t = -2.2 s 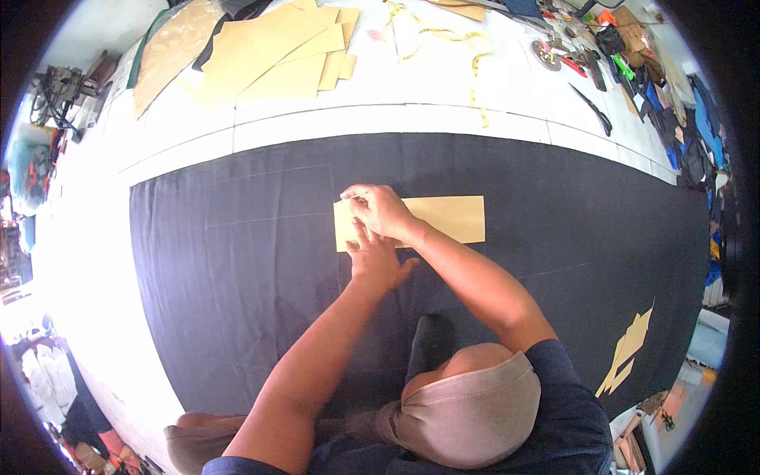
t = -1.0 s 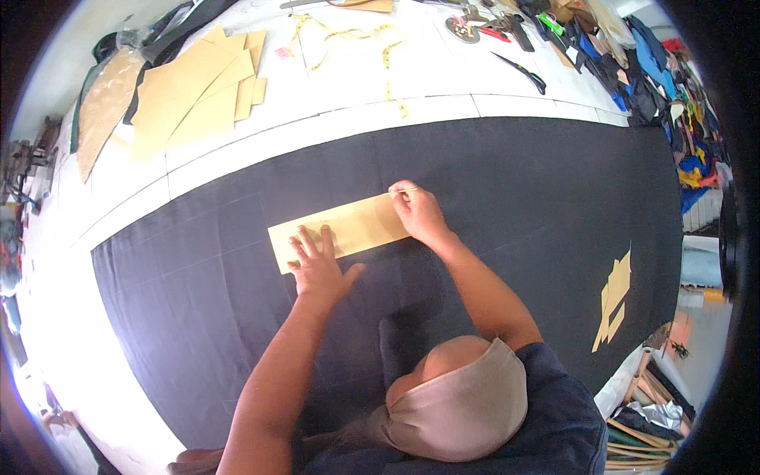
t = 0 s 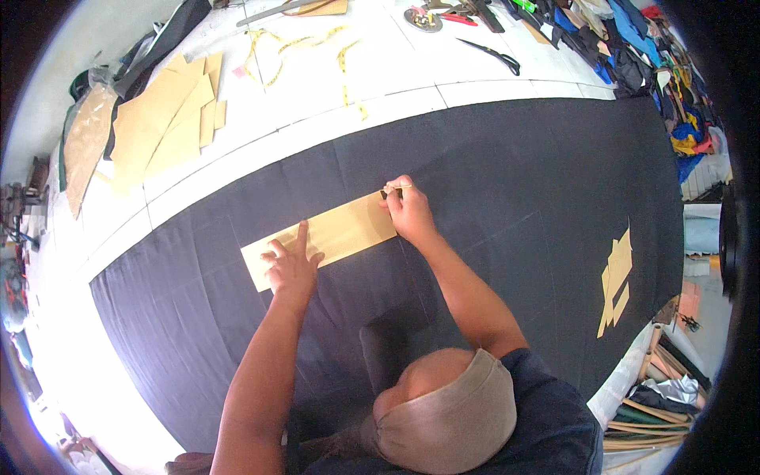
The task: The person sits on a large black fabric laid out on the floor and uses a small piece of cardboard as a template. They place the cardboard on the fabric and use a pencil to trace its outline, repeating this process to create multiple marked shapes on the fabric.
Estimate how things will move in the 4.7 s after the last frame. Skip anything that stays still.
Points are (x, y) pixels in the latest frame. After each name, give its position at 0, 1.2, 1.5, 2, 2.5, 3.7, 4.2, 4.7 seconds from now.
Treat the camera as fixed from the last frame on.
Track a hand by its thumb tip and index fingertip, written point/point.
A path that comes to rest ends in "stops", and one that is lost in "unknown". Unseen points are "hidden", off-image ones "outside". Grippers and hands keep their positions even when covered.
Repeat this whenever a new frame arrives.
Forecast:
narrow rectangular cardboard template: (321, 237) (321, 238) (323, 240) (321, 240) (321, 238) (304, 196) stops
yellow pencil: (397, 188) hidden hidden hidden hidden (373, 206) stops
left hand: (322, 255)/(301, 222) (315, 259)/(333, 220) (322, 260)/(334, 221) (316, 260)/(333, 229) (318, 258)/(328, 222) (325, 240)/(294, 215) stops
right hand: (389, 187)/(390, 188) (398, 226)/(395, 217) (407, 240)/(405, 234) (402, 239)/(401, 232) (394, 199)/(390, 190) (368, 212)/(363, 200) stops

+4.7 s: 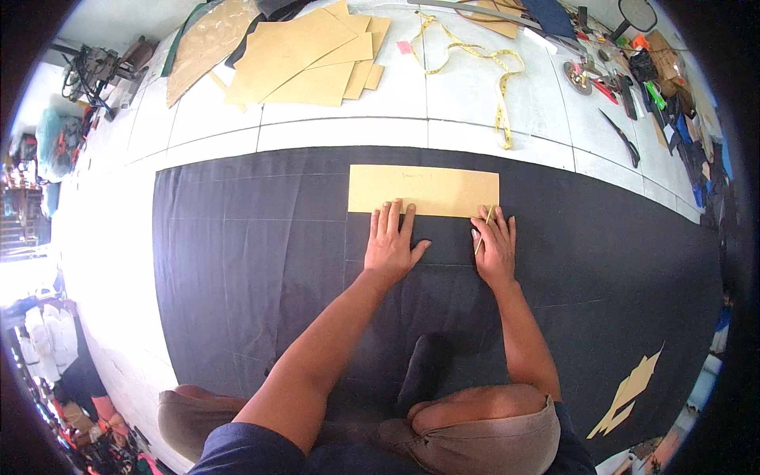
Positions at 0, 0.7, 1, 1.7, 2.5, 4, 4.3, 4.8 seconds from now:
yellow pencil: (483, 230) (529, 215) (515, 207) (520, 209) (521, 208) (361, 159) stops
left hand: (426, 242)/(409, 204) (420, 241)/(404, 202) (419, 242)/(404, 203) (427, 241)/(408, 203) (427, 242)/(407, 204) (443, 223)/(416, 191) stops
right hand: (477, 233)/(476, 219) (510, 214)/(519, 205) (494, 210)/(509, 198) (497, 213)/(514, 200) (497, 210)/(513, 199) (354, 166)/(354, 163) (354, 160)/(358, 159) (354, 158)/(356, 156)

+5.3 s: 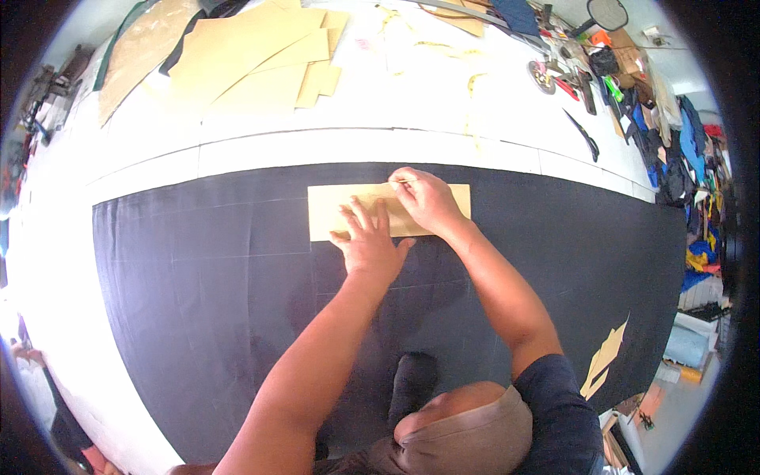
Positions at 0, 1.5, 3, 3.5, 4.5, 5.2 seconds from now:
narrow rectangular cardboard template: (389, 210) (397, 208) (392, 207) (391, 208) (451, 260) (544, 276)
yellow pencil: (401, 180) (472, 184) hidden hidden (464, 292) (498, 401)
left hand: (411, 241)/(376, 204) (387, 222)/(373, 189) (400, 227)/(411, 195) (399, 228)/(410, 194) (440, 302)/(444, 262) outside
right hand: (395, 183)/(395, 179) (466, 180)/(465, 182) (470, 218)/(468, 211) (471, 241)/(468, 235) (446, 306)/(452, 291) (482, 416)/(479, 398)

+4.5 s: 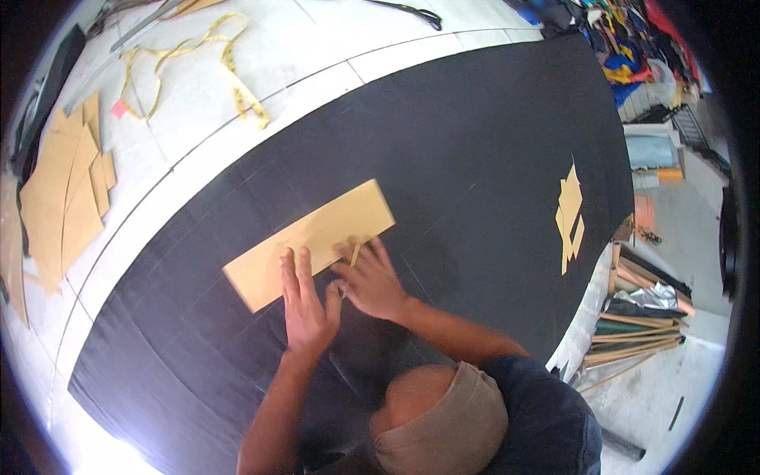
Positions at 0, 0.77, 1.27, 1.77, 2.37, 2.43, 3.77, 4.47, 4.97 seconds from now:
narrow rectangular cardboard template: (311, 242) (428, 189) stops
yellow pencil: (354, 258) (446, 358) (563, 435) (622, 353) hidden hidden (636, 78) (644, 41) (422, 94)
left hand: (328, 288)/(303, 252) outside outside (555, 433)/(524, 440) (631, 309)/(612, 325) (636, 295)/(618, 310) (651, 139)/(642, 155) (662, 61)/(655, 56) (512, 168)/(497, 177)
right hand: (344, 282)/(340, 265) (431, 387)/(424, 362) (549, 464)/(558, 447) (617, 379)/(617, 360) (645, 271)/(642, 259) (645, 266)/(642, 254) (652, 93)/(641, 81) (653, 48)/(644, 45) (446, 98)/(433, 99)

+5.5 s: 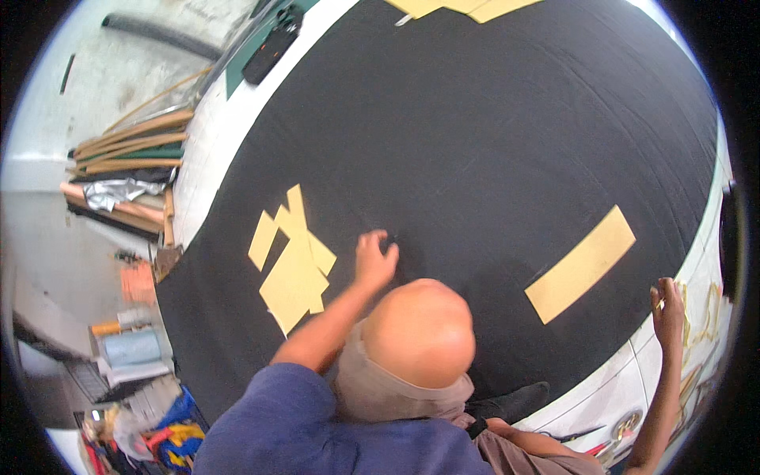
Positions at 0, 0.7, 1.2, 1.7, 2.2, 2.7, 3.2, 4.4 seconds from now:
narrow rectangular cardboard template: (584, 266) (584, 266) (584, 266) (584, 266) (589, 267) (606, 269) (562, 284) (492, 308)
yellow pencil: (660, 304) (628, 277) (613, 269) (624, 312) (578, 327) (605, 312) hidden (579, 355)
large rectangular cardboard sheet: (292, 286) (291, 286) (305, 286) (335, 265) (358, 279) (361, 244) (427, 99) (591, 276)
long thin cardboard strip: (299, 226) (299, 226) (301, 204) (339, 180) stops
left hand: (391, 246)/(382, 233) (332, 297)/(315, 300) (291, 254)/(288, 248) (325, 291)/(306, 274) (348, 301)/(323, 284) (320, 279)/(323, 271) (372, 138)/(379, 128) (512, 270)/(539, 240)
right hand: (657, 289)/(663, 281) (613, 296)/(621, 278) (598, 283)/(608, 266) (609, 325)/(622, 316) (566, 341)/(575, 317) (583, 333)/(597, 316) (524, 353)/(537, 340) (565, 338)/(573, 350)

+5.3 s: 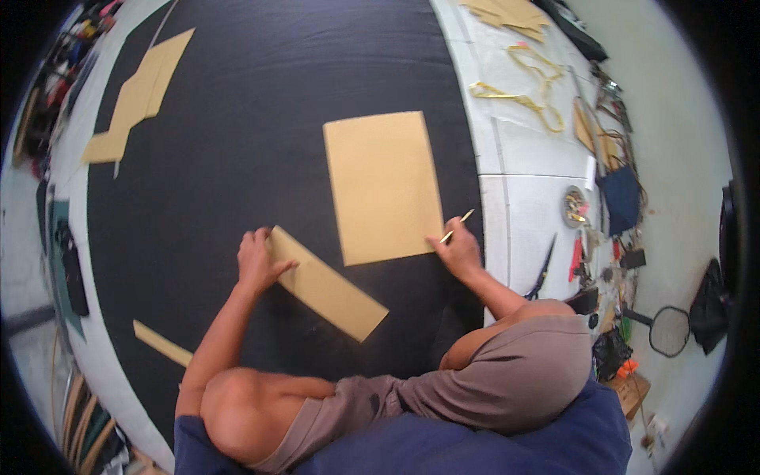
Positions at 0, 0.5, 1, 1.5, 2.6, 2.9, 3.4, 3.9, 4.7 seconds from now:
narrow rectangular cardboard template: (327, 289) (327, 289) (326, 287) (361, 268) (449, 184) (447, 183) (445, 182) (448, 182) (451, 184)
yellow pencil: (456, 227) (457, 226) (458, 226) (433, 262) (491, 216) stops
left hand: (293, 263)/(269, 230) (276, 262)/(269, 247) (279, 243)/(282, 241) (307, 204)/(311, 197) (283, 234)/(279, 226) stops
right hand: (430, 238)/(450, 232) (430, 239)/(449, 232) (430, 240)/(450, 233) (412, 276)/(423, 272) (475, 208)/(484, 212) stops

